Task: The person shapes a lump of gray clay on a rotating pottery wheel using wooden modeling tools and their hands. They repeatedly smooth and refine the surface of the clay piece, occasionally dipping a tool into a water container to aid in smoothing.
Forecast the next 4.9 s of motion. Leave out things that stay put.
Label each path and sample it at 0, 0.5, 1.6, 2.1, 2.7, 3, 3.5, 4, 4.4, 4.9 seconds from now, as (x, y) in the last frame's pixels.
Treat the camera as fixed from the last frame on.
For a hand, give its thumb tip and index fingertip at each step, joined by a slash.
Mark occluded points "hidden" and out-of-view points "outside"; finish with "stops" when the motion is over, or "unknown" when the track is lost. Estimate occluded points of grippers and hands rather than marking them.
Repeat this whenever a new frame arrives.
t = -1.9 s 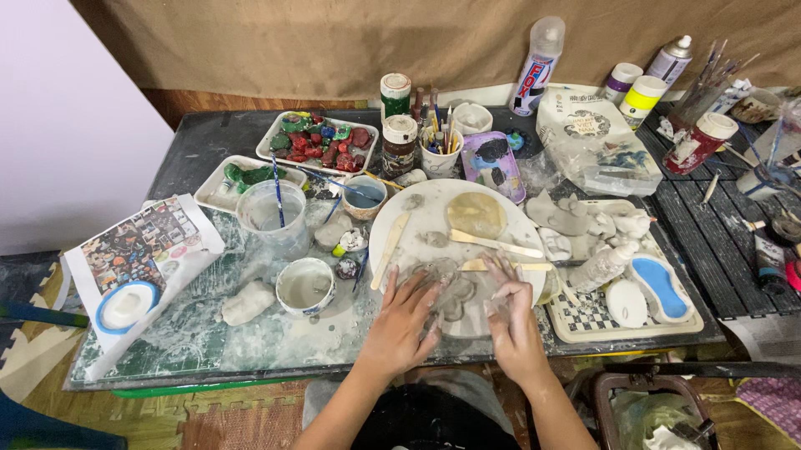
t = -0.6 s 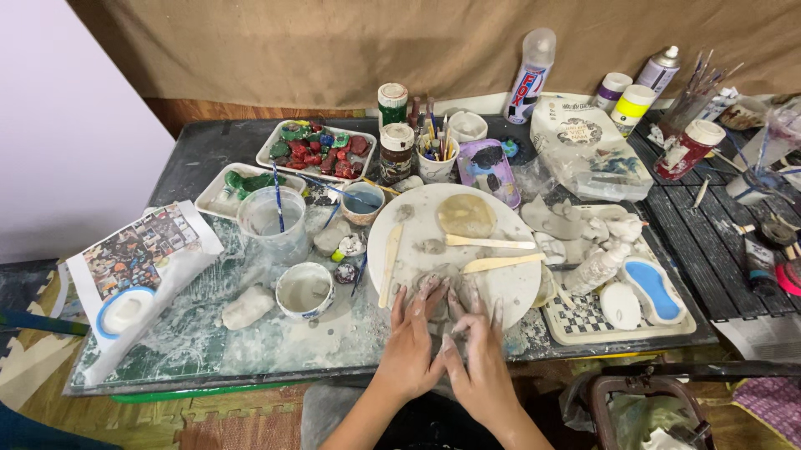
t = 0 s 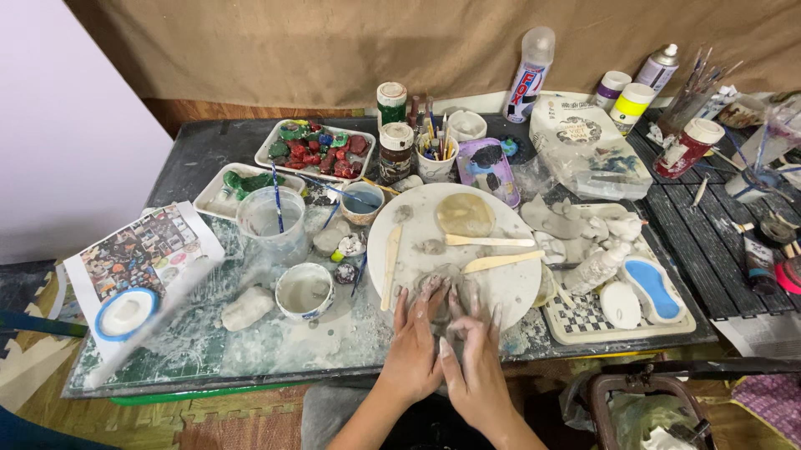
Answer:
gray clay flower: (441, 304) (448, 299) (448, 297) (436, 293) (436, 292) (432, 288) (436, 290) (433, 294) (430, 296) (426, 286)
wooden modeling tool with curved tip: (503, 260) (503, 260) (515, 263) (544, 255) (524, 266) stops
left hand: (449, 339)/(426, 286) (437, 340)/(422, 282) (454, 344)/(416, 273) (428, 326)/(413, 259) (450, 327)/(405, 261) (445, 321)/(400, 260) (443, 326)/(409, 252) (441, 329)/(408, 263) (439, 335)/(405, 267) (420, 318)/(385, 269)
right hand: (444, 343)/(455, 326) (482, 320)/(483, 316) (477, 331)/(496, 301) (501, 285)/(498, 252) (460, 332)/(464, 258) (461, 323)/(464, 259) (459, 332)/(464, 257) (440, 329)/(446, 252) (443, 294)/(449, 250) (444, 325)/(459, 260)

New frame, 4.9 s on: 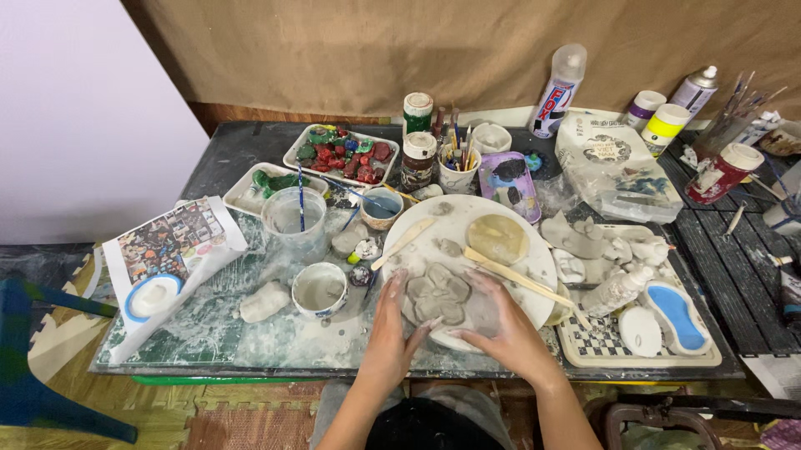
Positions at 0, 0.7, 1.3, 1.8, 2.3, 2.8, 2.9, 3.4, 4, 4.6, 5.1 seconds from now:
round yellow sponge: (497, 238) (497, 238) (497, 238) (497, 238) (497, 238) (497, 238) (497, 238) (502, 242) (513, 242) (495, 242) (492, 254)
left hand: (430, 325)/(399, 275) (426, 333)/(400, 276) (430, 333)/(413, 273) (431, 329)/(416, 278) (400, 266)/(443, 253) (403, 269)/(438, 258) (392, 267)/(425, 253) (403, 276)/(433, 255) (401, 270)/(433, 247) (404, 278)/(437, 261) (402, 259)/(448, 248)
right hand: (453, 335)/(473, 271) (454, 331)/(474, 272) (455, 333)/(473, 278) (458, 330)/(481, 284) (457, 333)/(477, 276) (540, 299)/(550, 272) (541, 296)/(548, 272) (518, 245)/(530, 219) (520, 247)/(516, 227) (504, 245)/(506, 226) (501, 263)/(500, 235)

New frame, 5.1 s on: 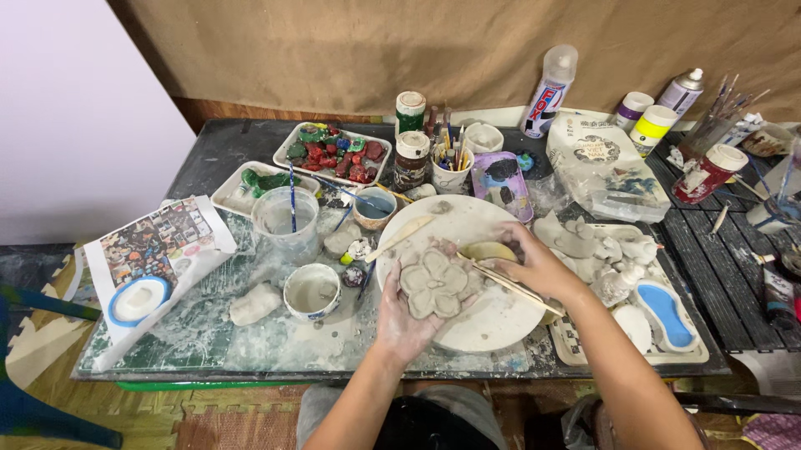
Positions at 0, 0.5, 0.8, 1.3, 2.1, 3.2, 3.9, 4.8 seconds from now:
gray clay flower: (433, 284) (427, 281) (430, 287) (431, 291) (445, 291) (434, 297) (435, 299) (431, 303)
round yellow sponge: (488, 255) (529, 290) (479, 315) (487, 327) (507, 310) (481, 333) (473, 316) (457, 308)
left hand: (397, 261)/(443, 249) (388, 271)/(422, 251) (391, 280)/(422, 252) (391, 282)/(419, 247) (414, 275)/(430, 254) (431, 337)/(423, 264) (438, 342)/(425, 263) (437, 342)/(421, 260)
right hand: (495, 264)/(495, 237) (522, 302)/(519, 272) (473, 323)/(475, 296) (477, 327)/(492, 305) (497, 322)/(509, 284) (477, 349)/(474, 323) (474, 326)/(470, 302) (467, 309)/(452, 290)

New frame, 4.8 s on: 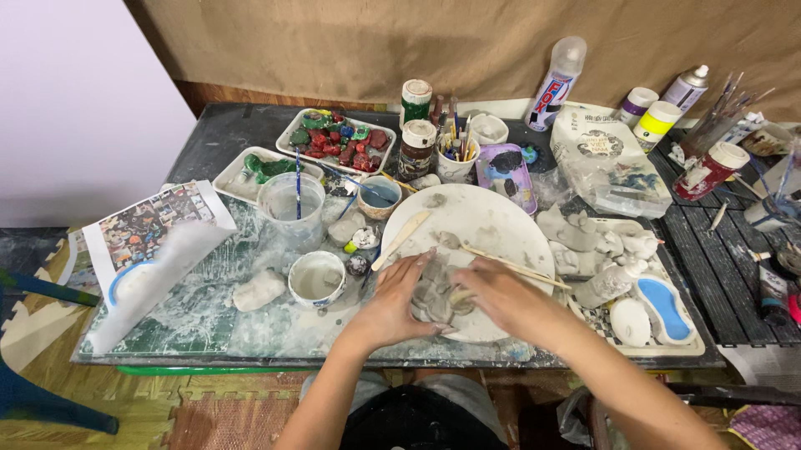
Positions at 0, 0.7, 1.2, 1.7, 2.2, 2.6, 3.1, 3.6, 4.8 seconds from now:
gray clay flower: (437, 294) (433, 291) (436, 295) (439, 302) (448, 297) (448, 297) (445, 301) (451, 299) (454, 301)
round yellow sponge: (463, 299) (446, 306) (451, 300) (442, 298) (482, 265) (478, 267) (441, 274) (461, 276) (471, 284)
left hand: (441, 333)/(428, 250) (443, 334)/(428, 252) (444, 334)/(427, 252) (451, 336)/(419, 257) (457, 335)/(423, 257) (456, 334)/(421, 258) (461, 336)/(419, 260) (463, 336)/(418, 259) (472, 337)/(427, 259)
right hand: (473, 300)/(459, 281) (453, 313)/(446, 301) (471, 305)/(454, 298) (447, 301)/(436, 287) (478, 271)/(475, 244) (477, 275)/(472, 251) (454, 277)/(432, 251) (462, 278)/(455, 258) (476, 290)/(473, 271)

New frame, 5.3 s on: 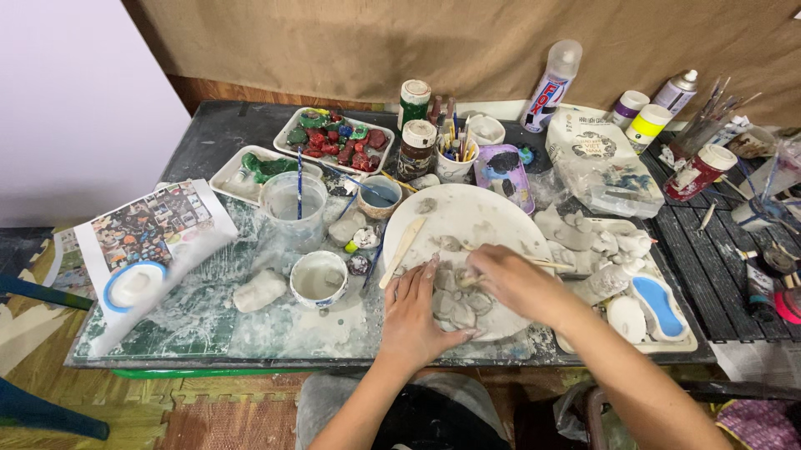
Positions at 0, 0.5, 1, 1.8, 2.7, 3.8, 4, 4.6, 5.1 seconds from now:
round yellow sponge: (473, 280) (481, 282) (506, 259) (533, 271) (521, 270) stops
left hand: (476, 337)/(432, 260) (474, 339)/(435, 256) (475, 341)/(452, 259) (478, 326)/(452, 259) (458, 291)/(441, 248) (459, 339)/(442, 260) stops
right hand: (478, 285)/(478, 271) (484, 290)/(484, 269) (504, 265)/(515, 247) (527, 277)/(540, 260) (514, 307)/(516, 292) (490, 333)/(496, 320) (481, 332)/(493, 318) (485, 331)/(496, 322) (484, 333)/(488, 316)

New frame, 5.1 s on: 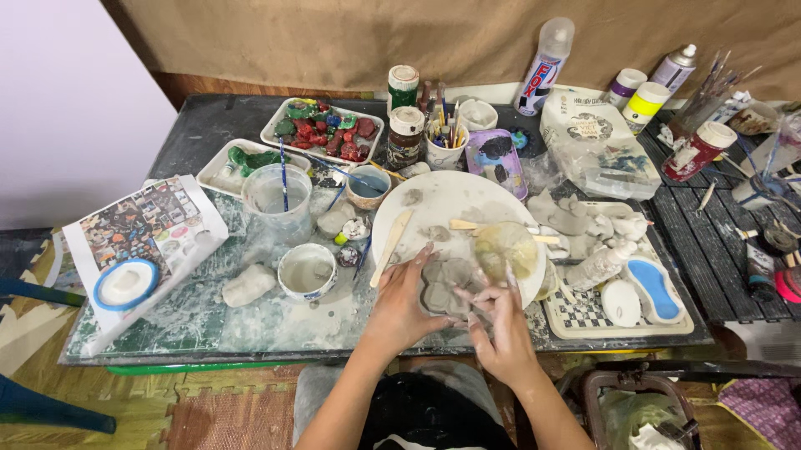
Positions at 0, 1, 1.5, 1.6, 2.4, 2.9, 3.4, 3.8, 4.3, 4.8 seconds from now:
gray clay flower: (448, 286) (450, 286) (450, 289) (450, 288) (452, 287) (449, 287) (453, 284) (467, 291) (481, 289) (484, 291)
round yellow sponge: (506, 250) (506, 250) (506, 250) (506, 250) (506, 250) (506, 250) (506, 250) (506, 250) (506, 250) (517, 239)
left hand: (452, 325)/(428, 246) (454, 327)/(429, 248) (453, 327)/(428, 248) (452, 326)/(430, 248) (454, 325)/(428, 246) (455, 326)/(427, 247) (455, 325)/(426, 243) (469, 326)/(457, 247) (494, 322)/(464, 249) (491, 327)/(466, 251)
right hand: (476, 318)/(479, 301) (475, 317)/(481, 295) (484, 308)/(482, 287) (495, 312)/(494, 286) (485, 328)/(486, 303) (469, 300)/(477, 269) (492, 291)/(490, 263) (509, 309)/(512, 288) (515, 317)/(523, 291) (510, 270)/(524, 212)

